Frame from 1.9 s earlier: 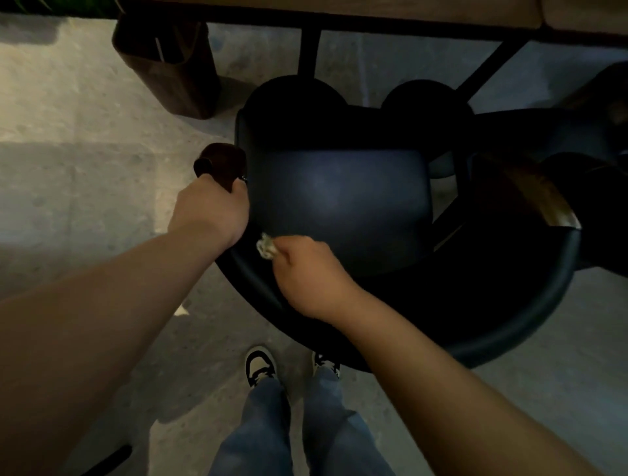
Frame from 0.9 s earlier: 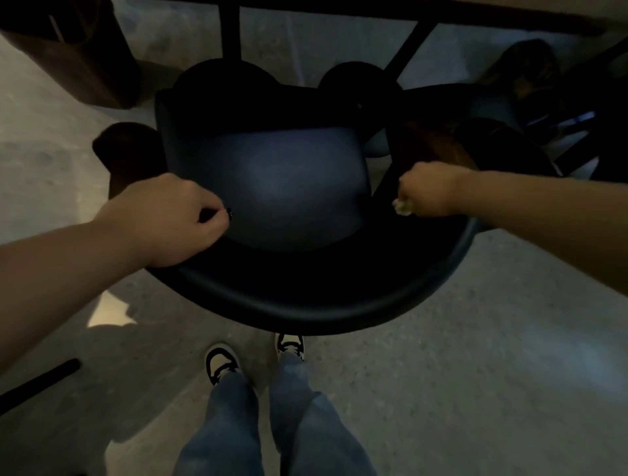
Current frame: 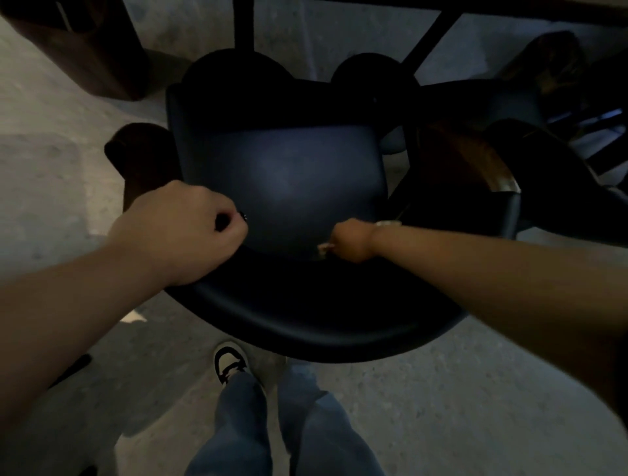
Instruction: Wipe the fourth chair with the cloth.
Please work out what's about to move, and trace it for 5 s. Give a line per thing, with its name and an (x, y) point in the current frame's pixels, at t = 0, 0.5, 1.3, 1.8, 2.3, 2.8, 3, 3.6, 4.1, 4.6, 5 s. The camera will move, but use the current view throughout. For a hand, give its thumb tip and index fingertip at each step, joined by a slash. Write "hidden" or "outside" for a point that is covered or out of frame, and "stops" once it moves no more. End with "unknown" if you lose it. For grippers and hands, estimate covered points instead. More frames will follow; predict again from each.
green and cream checkered cloth: (325, 249) (297, 254) (297, 274) (499, 174) (510, 135) (506, 158) (517, 192) (471, 231) (414, 196) (401, 229) (397, 175)
left hand: (244, 211)/(233, 227) (242, 212)/(228, 236) (241, 209)/(230, 232) (241, 216)/(238, 222) (452, 171)/(457, 186) (451, 191)/(442, 205) (458, 226)/(443, 240) (433, 212)/(428, 226) (387, 204)/(368, 186) (348, 215)/(349, 157) (345, 216)/(347, 157)
right hand: (331, 249)/(339, 248) (307, 258)/(307, 257) (311, 275)/(302, 281) (519, 187)/(504, 191) (482, 144)/(477, 153) (478, 176)/(476, 176) (497, 210)/(485, 206) (472, 202)/(464, 219) (416, 186)/(411, 196) (393, 207)/(386, 225) (397, 158)/(393, 164)

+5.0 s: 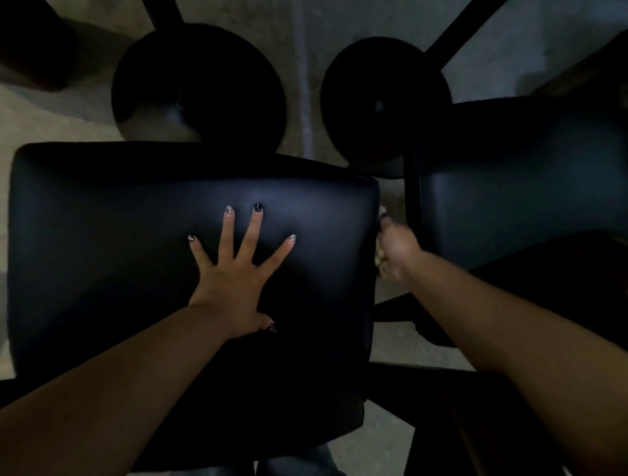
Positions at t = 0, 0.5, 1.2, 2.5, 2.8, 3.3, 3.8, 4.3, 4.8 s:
green and cream checkered cloth: (381, 250) (381, 240) (278, 142) (11, 246) (8, 139) (220, 136) (324, 149) (28, 144) (173, 156)
left hand: (279, 324)/(288, 232) (280, 325)/(286, 231) (194, 310)/(136, 207) (157, 326)/(93, 298) (173, 330)/(96, 298) (169, 294)/(71, 242) (175, 261)/(79, 192) (38, 250)/(22, 180) (103, 247)/(57, 152)
right hand: (384, 221)/(375, 235) (382, 212)/(372, 224) (270, 140)/(286, 152) (11, 242)/(13, 240) (22, 144)/(23, 140) (231, 142)/(236, 147) (333, 162)/(331, 170) (30, 169)/(27, 144) (183, 188)/(172, 155)

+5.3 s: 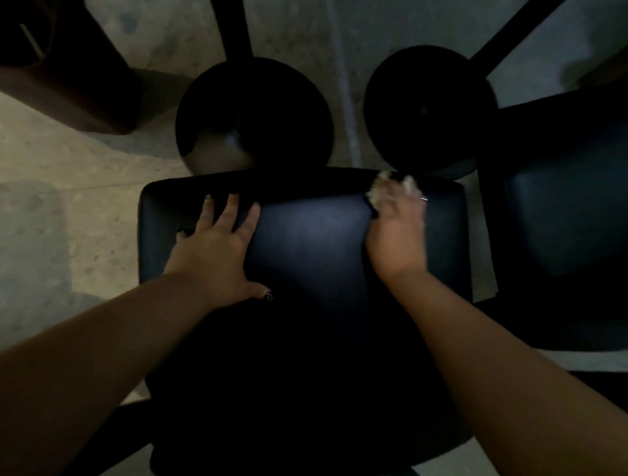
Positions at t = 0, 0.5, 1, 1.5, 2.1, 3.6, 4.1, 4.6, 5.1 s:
green and cream checkered cloth: (389, 189) (396, 191) (422, 192) (380, 196) (244, 225) (466, 206) (469, 354) (458, 342) (430, 463)
left hand: (269, 293)/(256, 199) (278, 289)/(254, 201) (278, 288)/(253, 205) (240, 283)/(252, 201) (150, 272)/(183, 193) (289, 253)/(332, 188) (293, 271)/(335, 192) (287, 270)/(334, 194) (279, 269)/(331, 192)
right hand: (384, 218)/(385, 186) (398, 221)/(395, 183) (410, 215)/(422, 183) (361, 224)/(382, 191) (247, 256)/(242, 226) (449, 220)/(473, 198) (436, 353)/(475, 355) (431, 363)/(460, 342) (402, 443)/(442, 471)

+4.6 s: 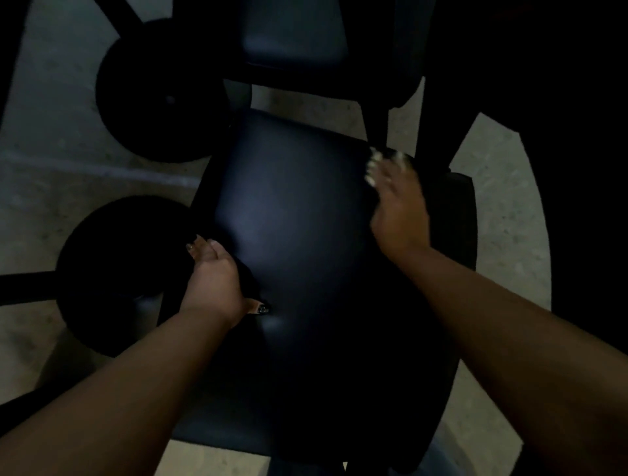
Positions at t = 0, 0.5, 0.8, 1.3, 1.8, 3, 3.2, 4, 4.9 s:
green and cream checkered cloth: (381, 167) (477, 226) (470, 316) (414, 339) (271, 144) (276, 144) (244, 259) (229, 381) (413, 195)
left hand: (266, 308)/(206, 239) (262, 316)/(202, 242) (264, 313)/(203, 239) (262, 308)/(201, 237) (226, 296)/(176, 262) (214, 295)/(183, 257) (195, 328)/(164, 277) (211, 386)/(187, 299) (291, 311)/(288, 224)
right hand: (391, 198)/(381, 164) (454, 243)/(486, 217) (441, 321)/(475, 308) (405, 310)/(403, 326) (287, 162)/(268, 142) (291, 157)/(289, 139) (256, 282)/(243, 268) (243, 394)/(224, 383) (418, 218)/(416, 198)

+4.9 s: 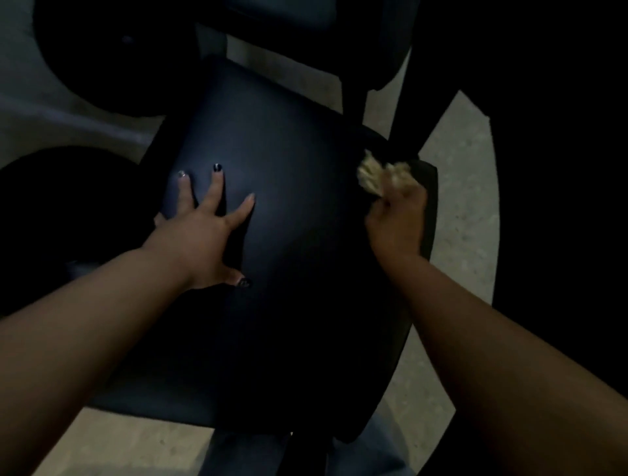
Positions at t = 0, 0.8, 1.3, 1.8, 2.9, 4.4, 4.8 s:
green and cream checkered cloth: (383, 176) (408, 238) (274, 205) (334, 249) (335, 381) (209, 381) (273, 148)
left hand: (250, 279)/(255, 189) (241, 282)/(250, 195) (243, 281)/(248, 201) (232, 293)/(248, 192) (184, 333)/(152, 224) (183, 375)/(145, 266) (178, 371)/(109, 275)
right hand: (385, 198)/(385, 180) (403, 256)/(409, 242) (262, 226)/(271, 191) (328, 251)/(333, 256) (319, 388)/(334, 361) (221, 389)/(198, 370) (283, 177)/(294, 148)

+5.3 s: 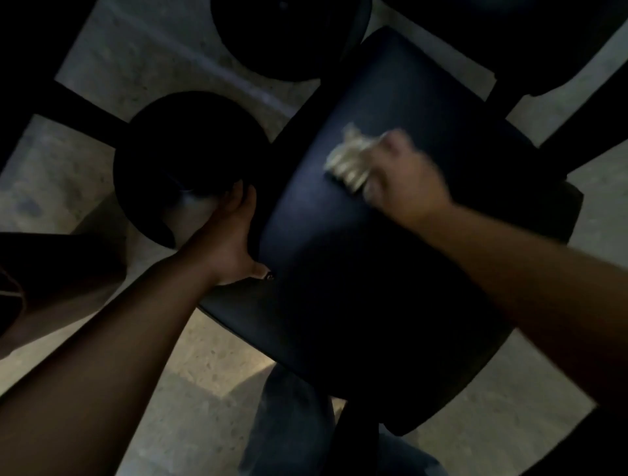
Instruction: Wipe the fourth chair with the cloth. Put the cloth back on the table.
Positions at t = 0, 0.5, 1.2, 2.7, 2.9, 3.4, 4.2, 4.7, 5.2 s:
green and cream checkered cloth: (353, 160) (277, 224) (306, 283) (297, 286) (314, 288) hidden hidden hidden hidden
left hand: (269, 274)/(249, 181) (274, 265)/(245, 180) (270, 260)/(251, 175) (301, 231)/(281, 191) (290, 258)/(273, 225) unknown
right hand: (373, 176)/(360, 149) (271, 234)/(270, 224) (319, 291)/(310, 289) (300, 292)/(297, 280) (317, 288)/(303, 287) unknown

